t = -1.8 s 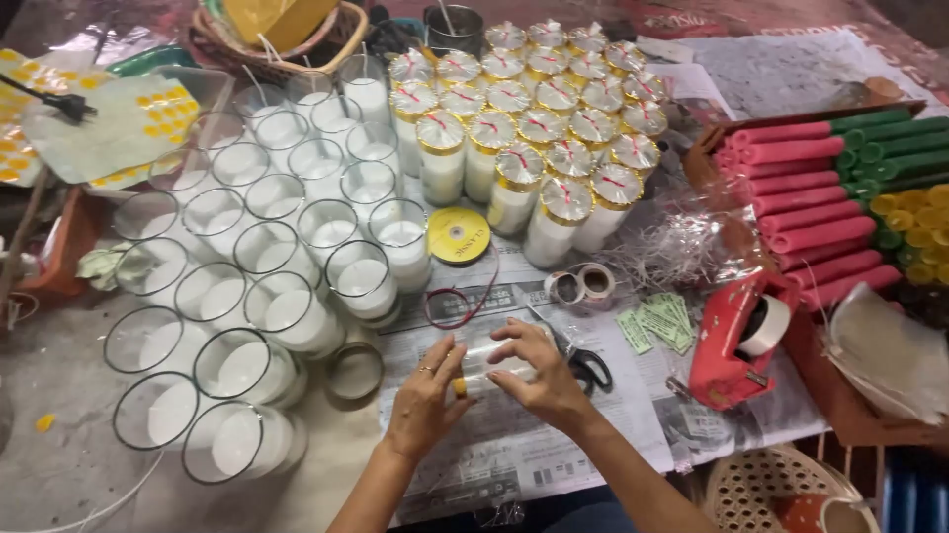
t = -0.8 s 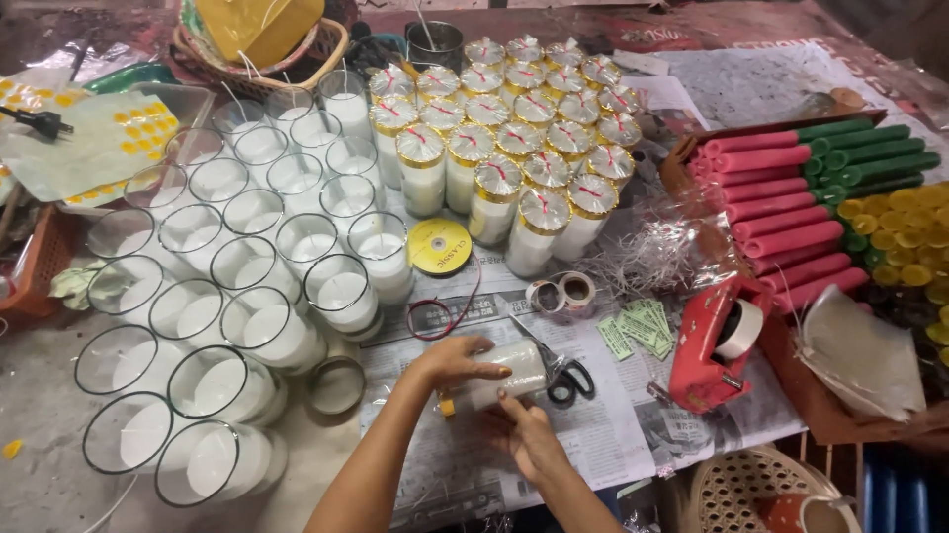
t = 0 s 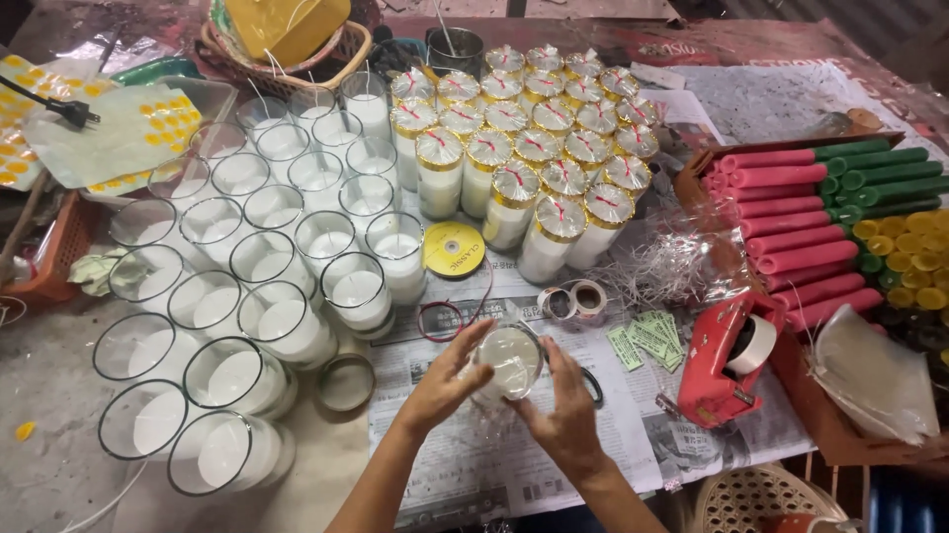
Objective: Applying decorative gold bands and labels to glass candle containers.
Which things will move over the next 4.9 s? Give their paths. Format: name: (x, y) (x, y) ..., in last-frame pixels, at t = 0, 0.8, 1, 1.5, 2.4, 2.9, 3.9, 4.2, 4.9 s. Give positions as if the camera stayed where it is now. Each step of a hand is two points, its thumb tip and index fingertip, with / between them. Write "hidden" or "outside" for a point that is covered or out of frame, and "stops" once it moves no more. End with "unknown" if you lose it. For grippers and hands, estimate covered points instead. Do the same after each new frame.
left hand: (492, 368)/(495, 321) (518, 371)/(515, 346) (519, 361)/(513, 347) (517, 358)/(511, 347) (513, 353)/(509, 355) (509, 353)/(508, 354) (508, 358)/(508, 358) (507, 356)/(508, 352) (490, 374)/(473, 329)
right hand: (503, 398)/(549, 340) (517, 354)/(505, 348) (556, 361)/(548, 345) (744, 386)/(741, 390) (529, 371)/(535, 362) (510, 320)/(518, 310) (717, 419)/(719, 422) (571, 383)/(564, 382) (495, 332)/(487, 331)

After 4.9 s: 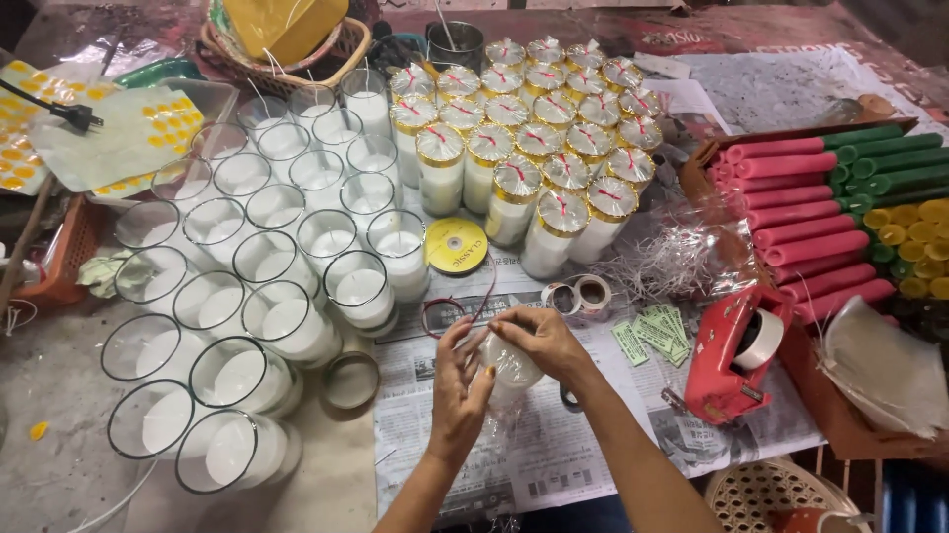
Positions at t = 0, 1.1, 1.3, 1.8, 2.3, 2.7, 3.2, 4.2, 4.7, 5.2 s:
left hand: (491, 372)/(473, 327) (532, 397)/(496, 330) (524, 383)/(499, 312) (525, 324)/(515, 332) (470, 368)/(455, 328) (448, 422)/(447, 412) (490, 456)/(491, 445) (581, 410)/(557, 350) (539, 421)/(539, 423) (525, 419)/(519, 420)
right hand: (496, 329)/(488, 328) (547, 317)/(548, 321) (588, 341)/(602, 292) (491, 341)/(503, 330) (645, 275)/(635, 269) (650, 272)/(646, 258) (661, 266)/(652, 253) (586, 368)/(583, 376) (613, 427)/(602, 382) (589, 434)/(547, 467)

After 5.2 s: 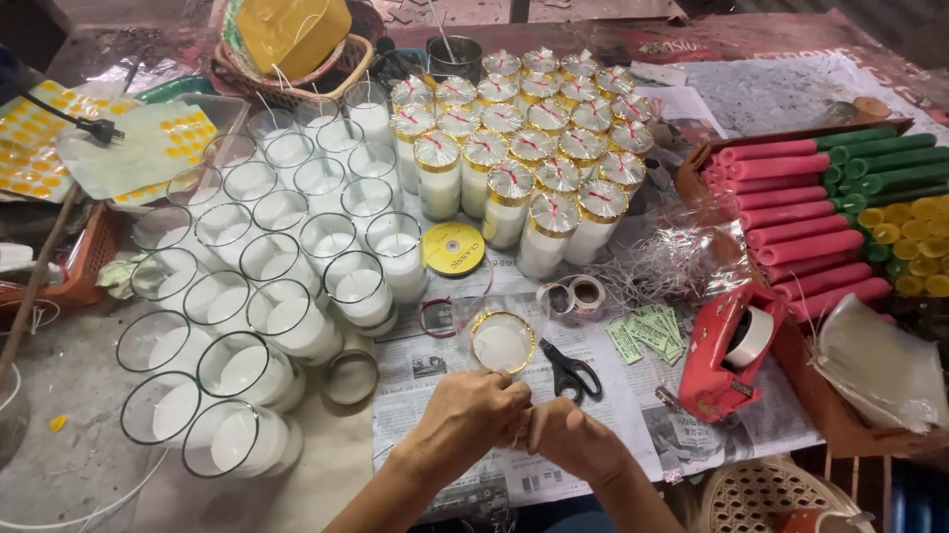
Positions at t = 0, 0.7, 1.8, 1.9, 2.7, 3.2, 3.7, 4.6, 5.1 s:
cellophane-wrapped white glass candle with gold band: (500, 346) (496, 364) (497, 370) (500, 367) (513, 349) (512, 353) stops
thin clear plastic tie strip: hidden hidden hidden hidden hidden (527, 317) (531, 320) (555, 309) (510, 316)
left hand: (516, 409)/(509, 409) (514, 354)/(509, 327) (536, 365)/(537, 333) (538, 360)/(532, 344) (524, 332)/(514, 344) (524, 346)/(524, 339) (522, 346)/(526, 347) (519, 340)/(520, 341) (508, 331)/(504, 347)
right hand: (571, 418)/(532, 450) (504, 371)/(512, 322) (507, 331)/(502, 331) (506, 330)/(504, 330) (550, 278)/(529, 315) (537, 295)/(554, 323) (561, 294)/(563, 319) (589, 304)/(586, 312) (510, 313)/(510, 318)

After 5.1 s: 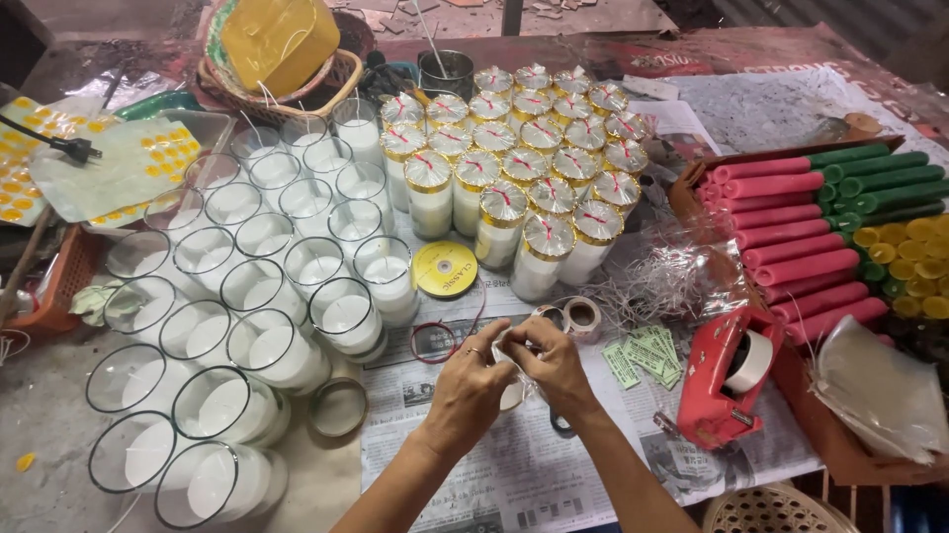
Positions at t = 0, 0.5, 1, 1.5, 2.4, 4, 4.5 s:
cellophane-wrapped white glass candle with gold band: (509, 391) (506, 389) (523, 387) (657, 469) (505, 422) (581, 427) (506, 417)
thin clear plastic tie strip: (504, 346) (525, 359) hidden hidden (505, 374) hidden (530, 422)
left hand: (501, 362)/(498, 380) (511, 357)/(509, 364) (520, 356)/(519, 371) (626, 441)/(657, 462) (504, 397)/(513, 405) (579, 406)/(590, 401) (505, 400)/(509, 399)
right hand: (503, 344)/(503, 349) (540, 372)/(543, 376) (529, 434)/(522, 435) unknown

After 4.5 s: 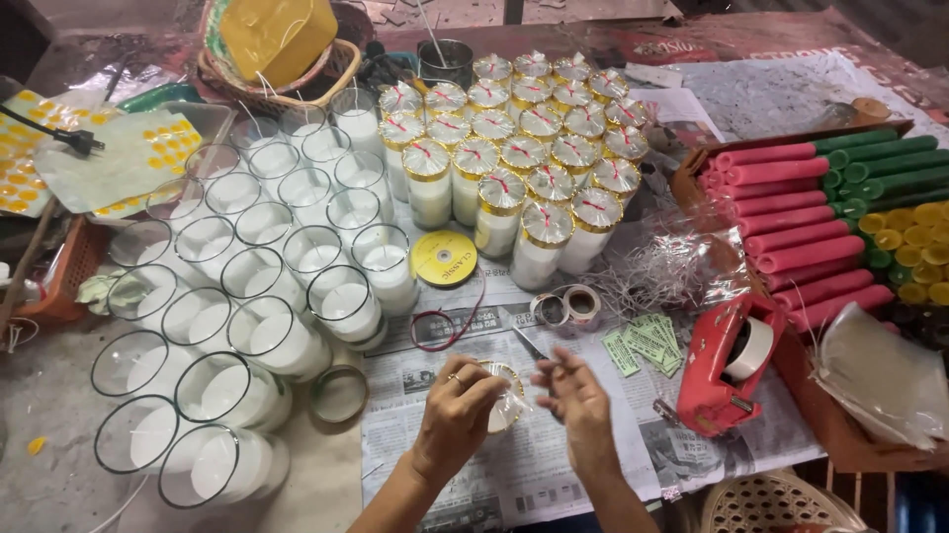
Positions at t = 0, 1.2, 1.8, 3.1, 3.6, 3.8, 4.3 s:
thin clear plastic tie strip: (525, 404) (522, 388) (533, 407) hidden (520, 400) (508, 418) (507, 418)
left hand: (500, 383)/(504, 382) (505, 385)/(509, 384) (504, 383)/(507, 384) (606, 454)/(614, 461) (486, 391)/(499, 393) (485, 376)/(494, 378) (485, 377)/(491, 380)
right hand: (552, 374)/(542, 354) (527, 393)/(519, 358) (555, 414)/(554, 426) unknown

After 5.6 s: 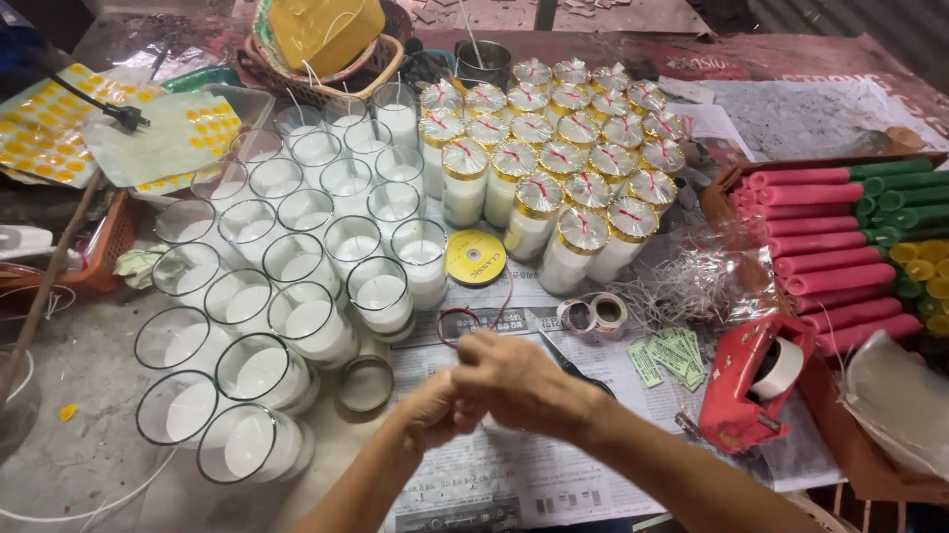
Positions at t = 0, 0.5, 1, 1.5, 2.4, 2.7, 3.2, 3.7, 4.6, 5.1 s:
black-handled scissors: (571, 370) (571, 370) (571, 370) (571, 370) (571, 370) (571, 370) (571, 370) (569, 371) (553, 446) (612, 386)
thin clear plastic tie strip: hidden (502, 369) (509, 370) (500, 372) (540, 347) (530, 362) (548, 379) (534, 379) (519, 396) hidden
left hand: (489, 392)/(478, 384) (502, 379)/(503, 386) (502, 383)/(500, 388) (494, 379)/(493, 382) (483, 395)/(481, 405) (490, 394)/(497, 403) (530, 432)/(529, 437) (514, 365)/(507, 374) (512, 407)/(508, 414) (402, 416)/(413, 378)
right hand: (468, 378)/(469, 383) (496, 351)/(505, 356) (506, 341)/(506, 340) (508, 375)/(511, 377) (550, 330)/(552, 333) (532, 328)/(538, 337) (555, 341)/(549, 336) (601, 407)/(591, 387) (588, 474)/(539, 468) (612, 421)/(615, 389)

